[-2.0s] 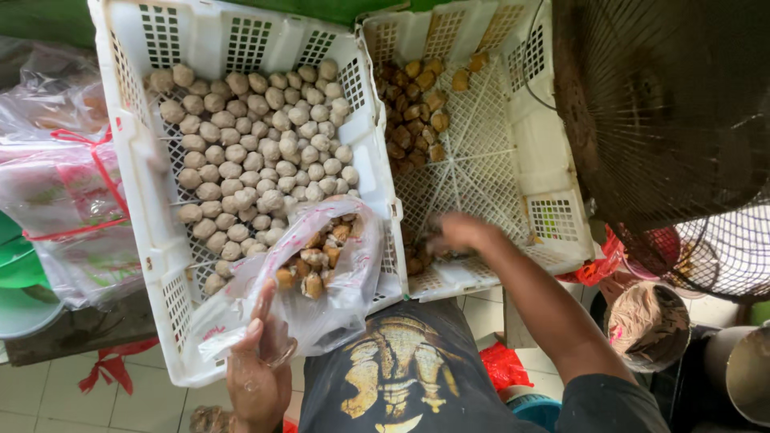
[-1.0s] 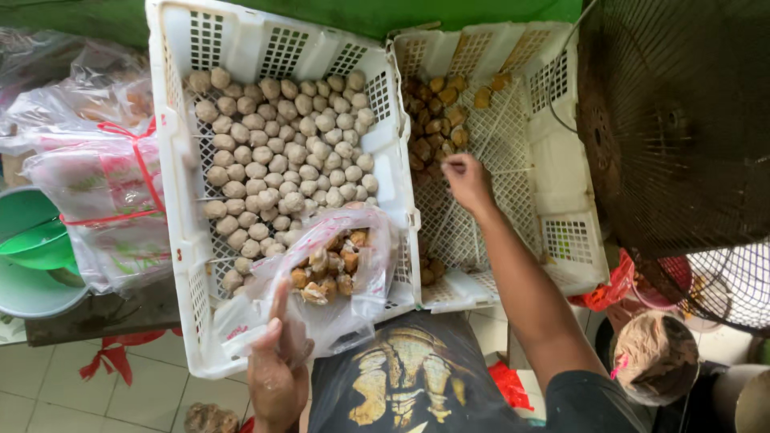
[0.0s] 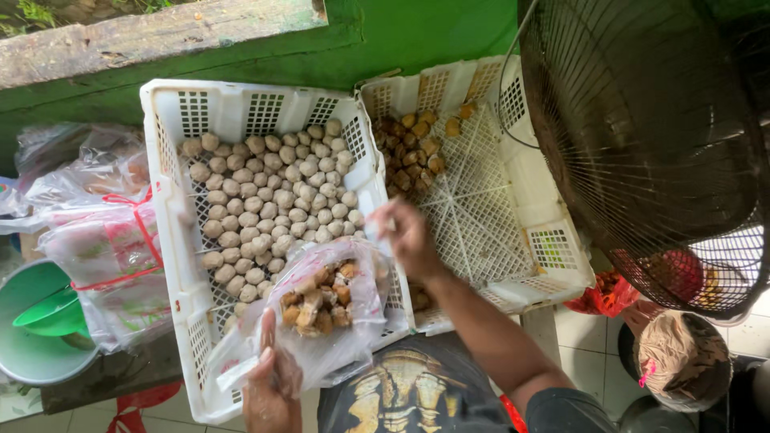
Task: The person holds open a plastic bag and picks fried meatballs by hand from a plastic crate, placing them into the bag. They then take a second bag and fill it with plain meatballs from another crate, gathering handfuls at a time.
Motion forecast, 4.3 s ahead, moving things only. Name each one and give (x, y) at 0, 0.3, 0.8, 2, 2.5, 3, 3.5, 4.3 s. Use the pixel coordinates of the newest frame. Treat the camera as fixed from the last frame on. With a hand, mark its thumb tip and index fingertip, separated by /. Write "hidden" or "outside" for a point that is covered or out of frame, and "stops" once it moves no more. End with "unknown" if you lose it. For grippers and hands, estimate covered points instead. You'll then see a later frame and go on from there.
clear plastic bag of fried meatballs: (307, 313) (320, 313) (322, 310) (317, 318) (318, 310) (314, 311) (329, 310) (318, 305)
handful of fried meatballs: hidden hidden hidden (444, 180) (430, 203) (336, 289) hidden hidden
left hand: (268, 353)/(273, 316) (288, 367)/(288, 327) (282, 357)/(295, 322) (281, 370)/(295, 335) (281, 354)/(300, 322) (275, 341)/(291, 312) (286, 352)/(300, 322) (288, 346)/(302, 315)
right hand: (373, 216)/(374, 220) (387, 200)/(402, 182) (407, 221)/(408, 197) (438, 169)/(442, 169) (421, 206)/(433, 180) (329, 313)/(334, 256) (414, 203)/(405, 174) (419, 217)/(407, 193)

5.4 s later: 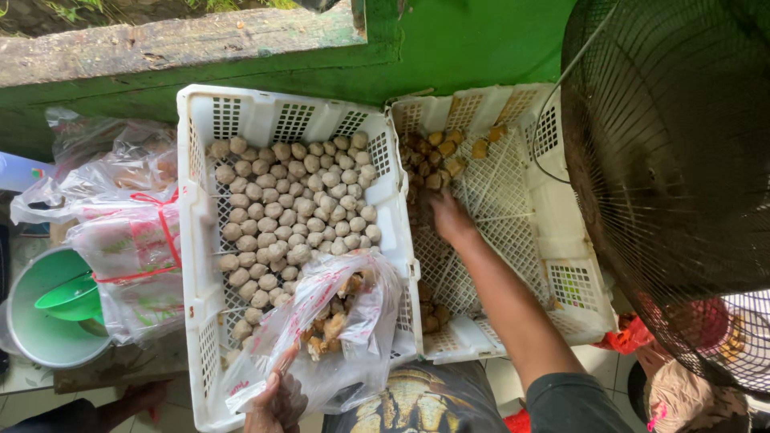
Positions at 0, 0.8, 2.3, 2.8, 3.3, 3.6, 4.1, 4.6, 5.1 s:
clear plastic bag of fried meatballs: (327, 327) (332, 327) (333, 333) (338, 320) (329, 310) (182, 425) outside outside outside
handful of fried meatballs: hidden (442, 181) (445, 151) (436, 223) hidden hidden hidden hidden hidden
left hand: (274, 375)/(295, 352) (281, 375)/(295, 343) (287, 388)/(300, 358) (304, 360)/(320, 328) (258, 323)/(290, 286) outside/(118, 362) outside outside outside
right hand: (436, 207)/(422, 189) (433, 185)/(445, 157) (441, 170)/(438, 135) (461, 227)/(441, 208) (423, 357)/(424, 319) (459, 342)/(444, 307) (423, 309)/(411, 292) (447, 316)/(438, 300) (427, 384)/(427, 379)

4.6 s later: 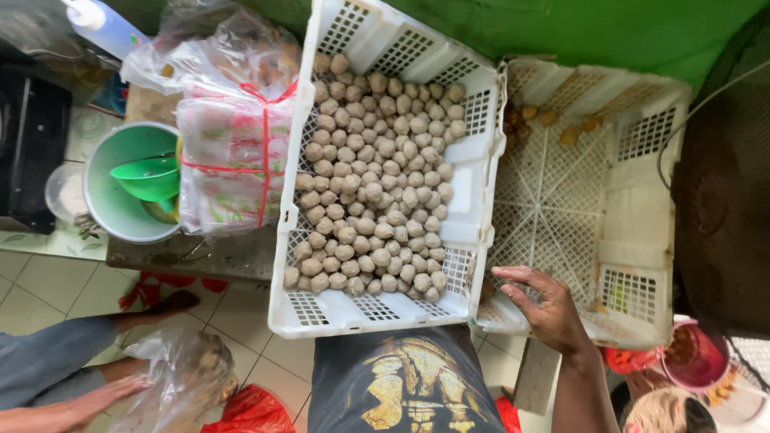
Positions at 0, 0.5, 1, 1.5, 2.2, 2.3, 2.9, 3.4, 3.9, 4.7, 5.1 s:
clear plastic bag of fried meatballs: (178, 379) (101, 415) hidden hidden hidden hidden hidden hidden hidden hidden hidden
clear plastic bag with pink print: hidden hidden hidden hidden hidden hidden hidden (341, 335) (345, 344) (314, 337) (264, 389)
left hand: (116, 338)/(123, 321) (172, 357)/(173, 348) (366, 303)/(361, 289) (372, 317)/(370, 314) (364, 307)/(368, 302) (364, 302)/(367, 298) (356, 315)/(366, 317) (338, 326)/(343, 320) (338, 326)/(343, 315) (287, 381)/(287, 376) outside/(244, 428)
right hand: (504, 292)/(497, 275) (448, 351)/(447, 347) (398, 342)/(398, 333) (389, 312)/(394, 300) (387, 320)/(394, 307) (380, 323)/(384, 310) (377, 307)/(379, 296) (377, 309)/(382, 292) (380, 309)/(389, 293) (371, 326)/(381, 310) (370, 283)/(376, 270)

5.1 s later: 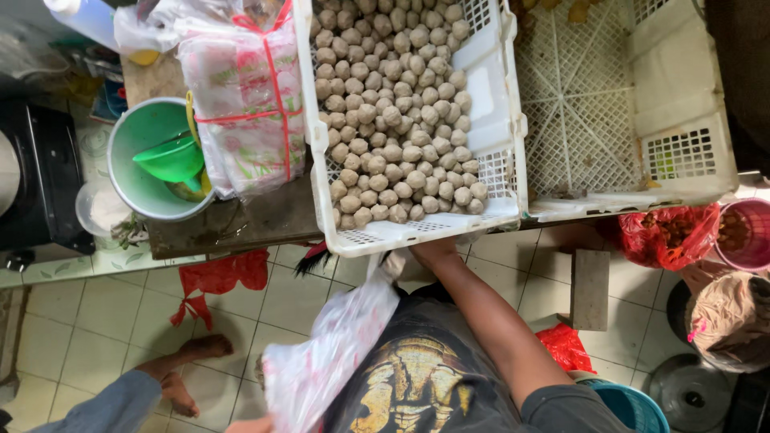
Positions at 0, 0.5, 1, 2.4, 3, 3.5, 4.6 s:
clear plastic bag with pink print: (327, 351) (385, 323) (530, 352) (507, 327) (449, 315) (485, 279) hidden
left hand: (309, 406)/(319, 389) (453, 347)/(456, 330) (451, 299)/(480, 301) (513, 329)/(508, 316) (458, 315)/(446, 314) (483, 289)/(464, 289) (432, 259)/(422, 243)
right hand: (402, 227)/(404, 213) (476, 317)/(420, 279) (610, 388)/(587, 325) (525, 313)/(533, 313) (565, 327)/(571, 305) (471, 283)/(469, 267) (463, 267)/(450, 244)

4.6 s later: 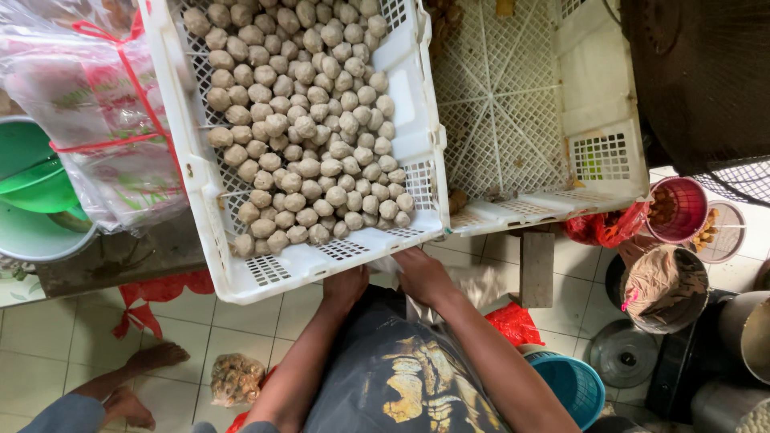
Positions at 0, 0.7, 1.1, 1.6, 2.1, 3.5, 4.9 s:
clear plastic bag with pink print: hidden (433, 286) (376, 258) (320, 228) (329, 177) (340, 135) (273, 166)
left hand: (372, 261)/(362, 245) (433, 335)/(403, 265) (359, 275)/(339, 257) (334, 174)/(320, 168) (244, 186)/(230, 197) (314, 178)/(326, 177) (216, 179)/(239, 176)
right hand: (402, 269)/(388, 246) (450, 257)/(472, 204) (413, 235)/(450, 146) (394, 152)/(430, 126) (447, 117)/(453, 111) (345, 196)/(350, 168) (472, 221)/(468, 221)

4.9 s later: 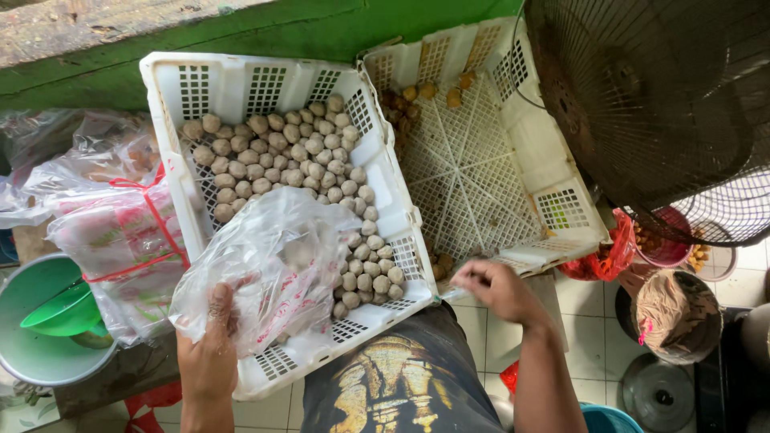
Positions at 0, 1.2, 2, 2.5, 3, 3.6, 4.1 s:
clear plastic bag with pink print: (271, 267) (189, 304) (190, 332) (158, 400) (190, 359) (395, 301) (352, 287)
crumpled clear plastic bag: hidden hidden (629, 302) (638, 239) (595, 244) stops
left hand: (222, 288)/(242, 280) (132, 353)/(152, 334) (82, 357)/(101, 334) outside/(87, 404) (99, 411)/(128, 372) (365, 329)/(388, 318) (287, 305)/(294, 283)
right hand: (458, 284)/(455, 284) (329, 346)/(320, 335) (636, 289)/(642, 279) (584, 186)/(580, 181) (667, 269)/(656, 262) (442, 259)/(432, 245) (427, 213)/(413, 185)

